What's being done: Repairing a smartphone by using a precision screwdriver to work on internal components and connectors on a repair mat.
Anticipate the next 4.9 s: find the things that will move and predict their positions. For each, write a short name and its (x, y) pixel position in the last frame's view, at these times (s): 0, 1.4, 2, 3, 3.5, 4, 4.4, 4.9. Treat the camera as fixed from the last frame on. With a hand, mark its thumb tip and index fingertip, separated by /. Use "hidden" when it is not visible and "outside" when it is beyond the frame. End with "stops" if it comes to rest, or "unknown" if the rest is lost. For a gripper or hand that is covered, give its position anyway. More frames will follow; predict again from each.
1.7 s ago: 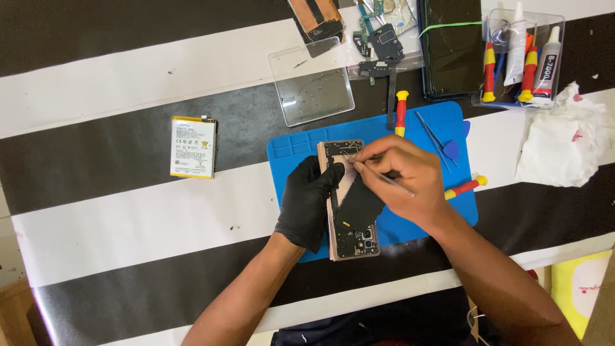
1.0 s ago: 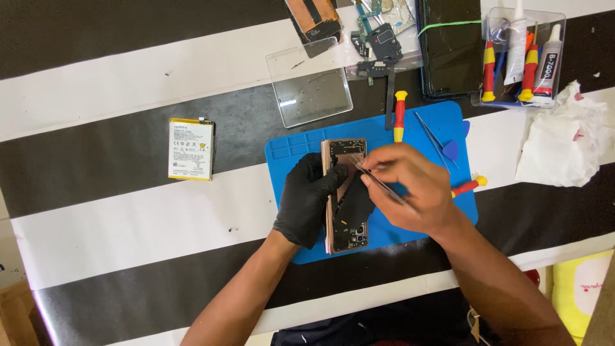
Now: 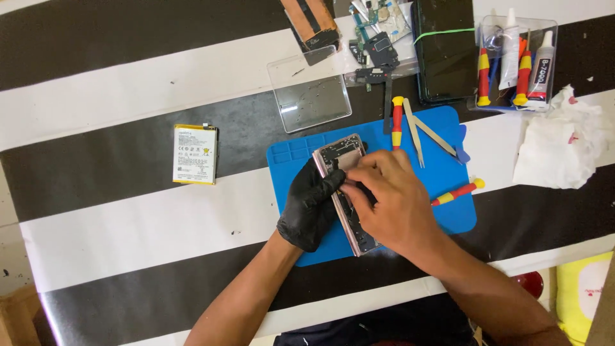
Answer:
left hand: (339, 149)/(352, 147) (290, 154)/(302, 144) (293, 155)/(306, 146) (324, 151)/(349, 136) (313, 138)/(341, 133) (326, 142)/(349, 137) (335, 142)/(353, 135) (342, 142)/(353, 136)
right hand: (345, 182)/(347, 177) (338, 188)/(336, 192) (339, 187)/(335, 194) (332, 193)/(326, 194) (365, 172)/(387, 128) (335, 187)/(361, 127) (340, 181)/(353, 129) (335, 190)/(352, 132)

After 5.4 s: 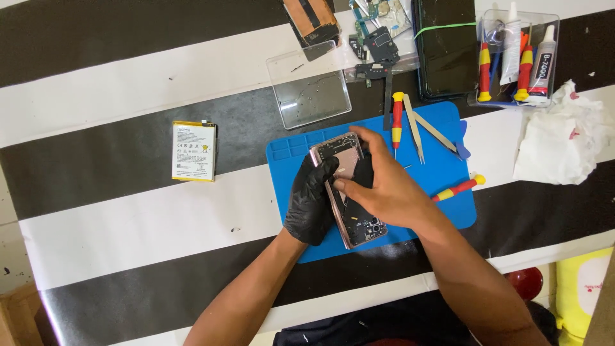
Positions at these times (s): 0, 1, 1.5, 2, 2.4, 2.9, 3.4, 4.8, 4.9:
left hand: (336, 149)/(332, 131) (334, 162)/(341, 140) (341, 157)/(321, 130) (351, 149)/(339, 127) (345, 146)/(335, 125) (298, 146)/(296, 135) (325, 146)/(318, 133) (346, 162)/(327, 131) (349, 165)/(329, 131)
right hand: (338, 181)/(350, 125) (341, 167)/(345, 138) (383, 158)/(390, 131) (341, 211)/(335, 194) (341, 213)/(331, 191) (345, 209)/(336, 193) (344, 205)/(341, 198) (344, 217)/(338, 202) (345, 216)/(338, 201)

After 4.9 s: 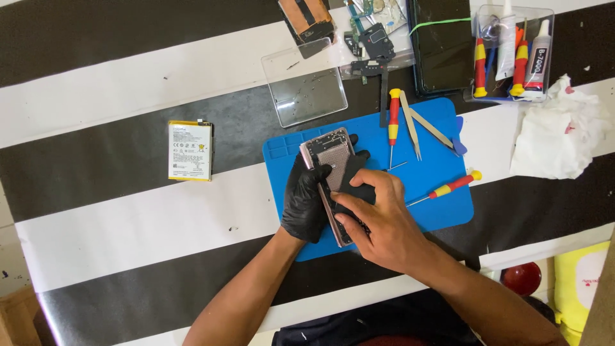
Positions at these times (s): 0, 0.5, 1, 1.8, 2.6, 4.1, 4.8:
opened pink smartphone: (336, 187) (337, 190) (340, 192) (336, 188) (323, 181) (337, 196) (347, 202)
red and yellow precision screwdriver: (450, 186) (450, 186) (450, 186) (450, 186) (459, 190) (427, 161) (329, 162)
left hand: (344, 163)/(324, 130) (342, 161)/(337, 129) (365, 176)/(346, 133) (333, 179)/(334, 139) (319, 175)/(316, 131) (347, 183)/(335, 145) (349, 178)/(353, 156)
right hand: (340, 214)/(334, 199) (340, 216)/(336, 202) (347, 216)/(337, 199) (381, 192)/(375, 177) (455, 181)/(477, 168) (417, 175)/(443, 146) (376, 165)/(415, 139)

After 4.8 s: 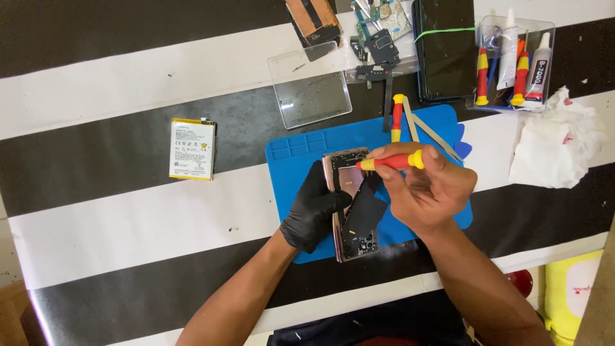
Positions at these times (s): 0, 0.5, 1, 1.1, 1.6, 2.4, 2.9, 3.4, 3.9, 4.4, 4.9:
red and yellow precision screwdriver: (384, 162) (389, 162) (394, 163) (395, 163) (390, 172) (407, 173) (408, 178) (400, 165) (404, 162) (393, 180) (420, 169)
left hand: (354, 180)/(358, 159) (351, 184)/(357, 157) (346, 183)/(353, 154) (344, 183)/(352, 154) (338, 181)/(348, 151) (355, 190)/(325, 153) (360, 187)/(335, 149) (361, 186)/(330, 150) (360, 188)/(339, 148) (358, 184)/(347, 153) (361, 185)/(345, 154)
right hand: (383, 169)/(424, 144) (376, 168)/(417, 143) (380, 166)/(425, 146) (382, 165)/(426, 146) (373, 177)/(408, 162) (369, 169)/(403, 154) (354, 168)/(369, 151) (355, 163)/(377, 145) (356, 164)/(395, 135) (352, 171)/(381, 147) (352, 163)/(390, 136)

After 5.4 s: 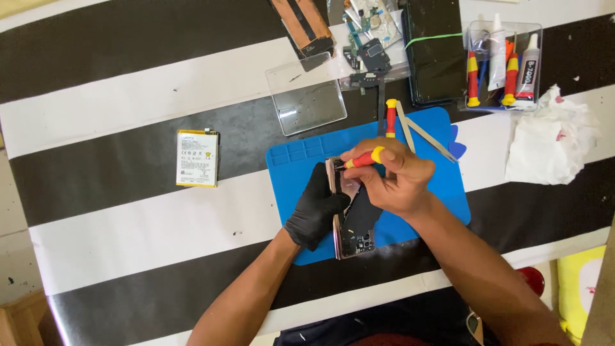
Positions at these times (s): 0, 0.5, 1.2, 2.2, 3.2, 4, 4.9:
red and yellow precision screwdriver: (361, 161) (376, 159) (382, 145) (371, 173) (378, 167) (400, 163) (388, 172)
left hand: (356, 188)/(336, 150) (357, 192)/(332, 154) (360, 180)/(335, 148) (356, 192)/(331, 152) (363, 198)/(334, 153) (361, 192)/(335, 153) (343, 190)/(339, 158)
right hand: (348, 170)/(379, 146) (364, 161)/(406, 143) (370, 148)/(420, 132) (361, 175)/(399, 169) (359, 162)/(410, 149) (387, 167)/(443, 161) (368, 175)/(414, 175)

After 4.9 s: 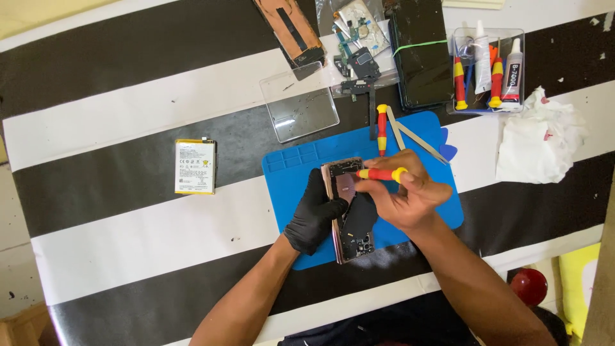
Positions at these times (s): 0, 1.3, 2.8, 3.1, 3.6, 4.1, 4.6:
red and yellow precision screwdriver: (377, 174) (378, 170) (375, 158) (371, 165) (376, 155) (376, 155) (380, 168)
left hand: (337, 194)/(333, 163) (352, 193)/(320, 156) (354, 191)/(322, 159) (352, 194)/(320, 157) (337, 167)/(316, 158) (333, 186)/(331, 165) (357, 190)/(338, 159)
right hand: (359, 178)/(401, 176) (363, 176)/(402, 159) (362, 166)/(400, 150) (362, 170)/(388, 151) (369, 164)/(398, 139) (363, 161)/(395, 138) (374, 172)/(410, 161)

